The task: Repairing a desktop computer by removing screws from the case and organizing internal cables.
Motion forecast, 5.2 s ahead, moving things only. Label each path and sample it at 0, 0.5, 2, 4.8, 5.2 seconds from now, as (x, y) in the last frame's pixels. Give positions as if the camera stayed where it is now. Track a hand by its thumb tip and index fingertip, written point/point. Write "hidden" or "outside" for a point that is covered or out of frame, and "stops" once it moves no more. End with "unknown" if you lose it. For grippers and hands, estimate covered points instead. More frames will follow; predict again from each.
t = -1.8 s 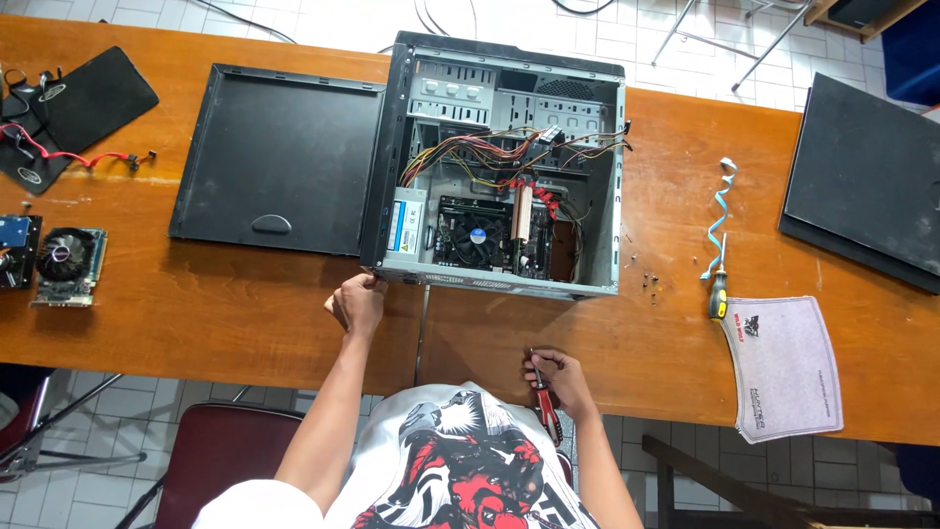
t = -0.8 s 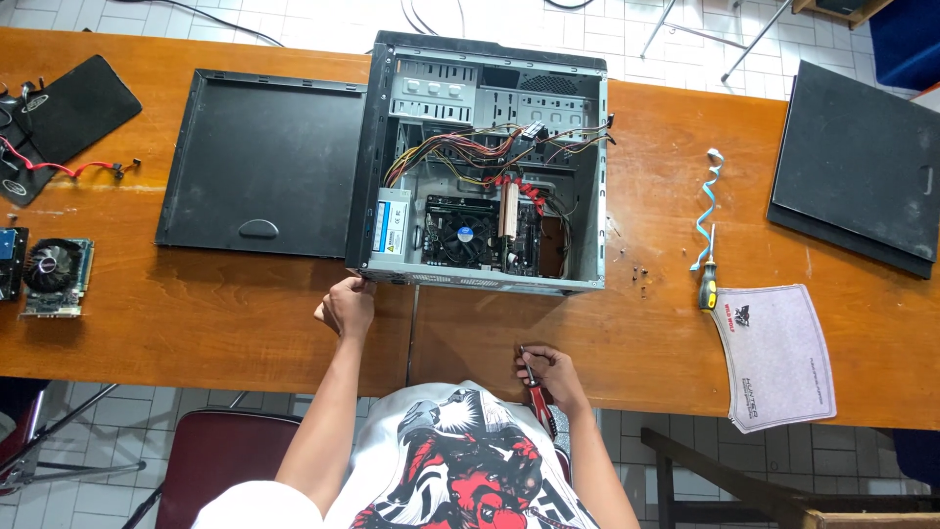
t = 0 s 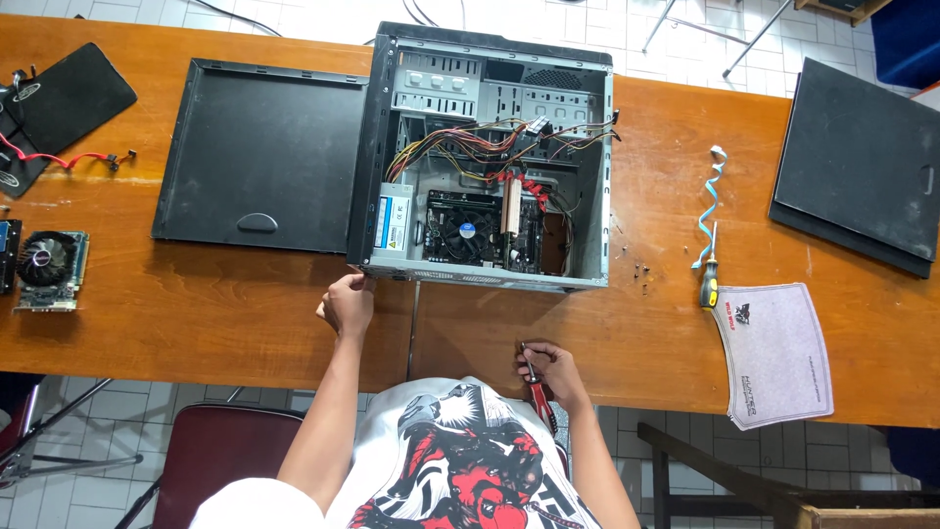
red flag-patterned screwdriver: (538, 395) (536, 394) (555, 367) (485, 347) (485, 347)
left hand: (373, 281)/(370, 277) (372, 279)/(368, 278) (372, 280)/(368, 277) (541, 455)/(551, 443) (500, 363)/(505, 345)
right hand: (522, 353)/(522, 346) (522, 352)/(522, 346) (492, 337)/(489, 335) outside outside

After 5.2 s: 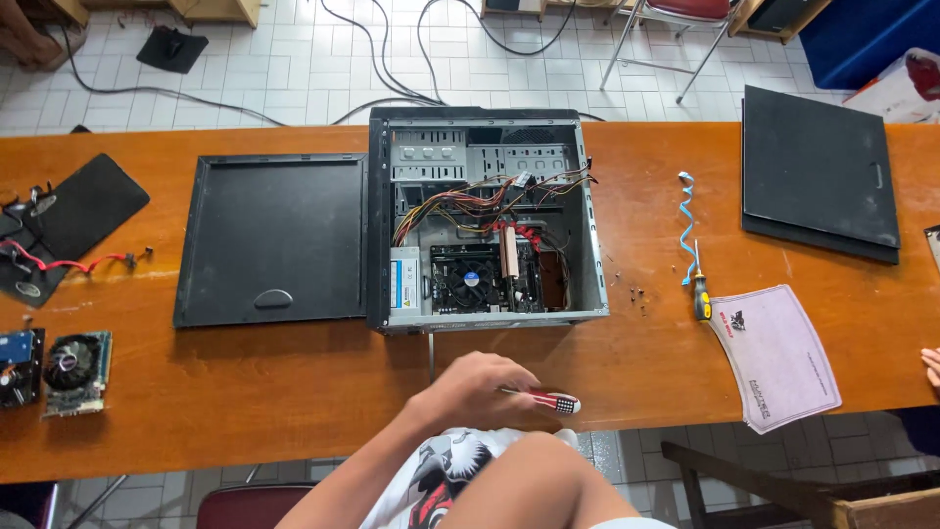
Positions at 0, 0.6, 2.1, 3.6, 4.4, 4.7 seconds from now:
left hand: (533, 401)/(534, 383) (480, 260)/(480, 257) (460, 229)/(462, 224) (420, 232)/(422, 230) stops
right hand: outside (528, 386)/(535, 367) (487, 254)/(499, 238) (446, 305)/(448, 302) (443, 296)/(444, 301) (448, 300)/(444, 294)

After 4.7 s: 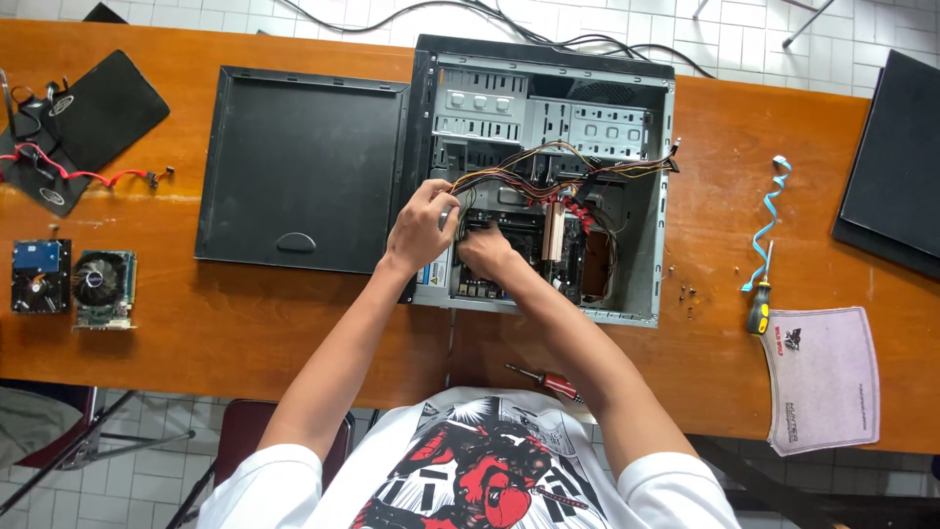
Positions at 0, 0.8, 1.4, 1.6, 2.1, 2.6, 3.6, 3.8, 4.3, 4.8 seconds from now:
right hand: (474, 268)/(471, 261) (465, 278)/(464, 263) (570, 283)/(575, 298) (576, 287)/(579, 304) (577, 290)/(580, 305) (570, 288)/(576, 302) (602, 249)/(602, 244) (599, 252)/(599, 246) (596, 251)/(612, 230) (598, 252)/(614, 232)

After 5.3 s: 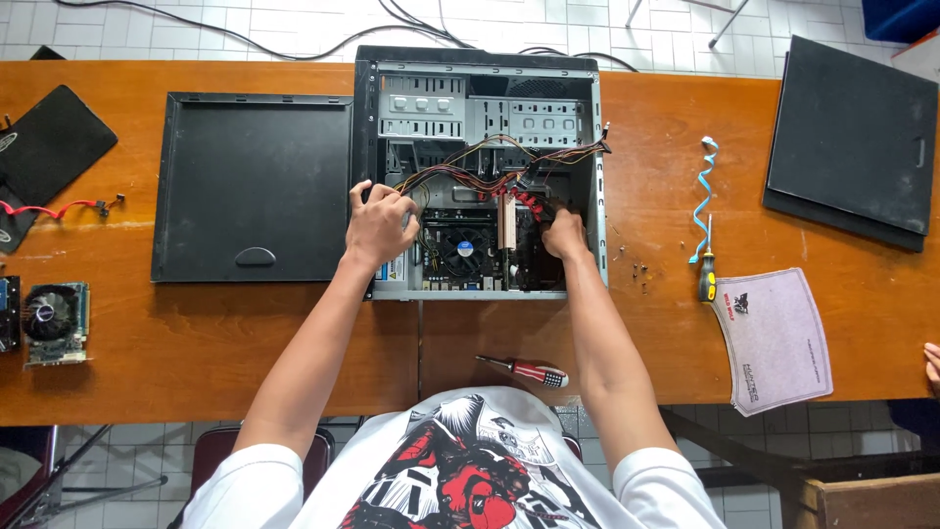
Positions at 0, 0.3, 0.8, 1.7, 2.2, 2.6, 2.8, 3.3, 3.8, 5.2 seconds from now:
thin front-panel connector wires: (551, 212) (551, 208) (549, 203) (546, 215) (551, 212) (540, 222) (539, 230) (541, 224) stops
right hand: (552, 232)/(557, 216) (557, 225)/(556, 223) (559, 213)/(553, 218) (534, 229)/(539, 222) (562, 220)/(561, 222) (535, 218)/(535, 225) (540, 216)/(537, 223) (538, 214)/(544, 213) stops

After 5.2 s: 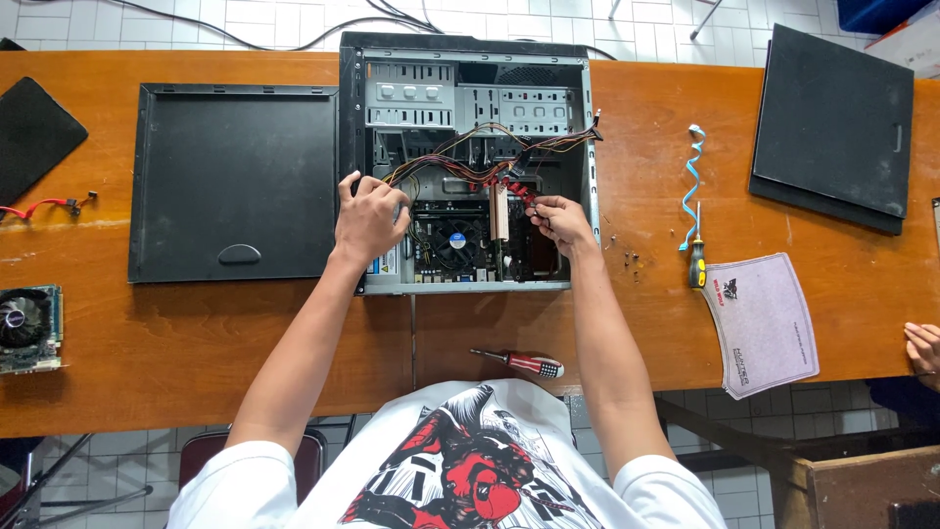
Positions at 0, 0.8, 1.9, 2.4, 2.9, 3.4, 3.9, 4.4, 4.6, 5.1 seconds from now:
left hand: (403, 210)/(406, 206) (403, 210)/(406, 205) (406, 205)/(409, 198) (525, 218)/(520, 214) (525, 215)/(521, 211) (514, 212)/(518, 208) stops

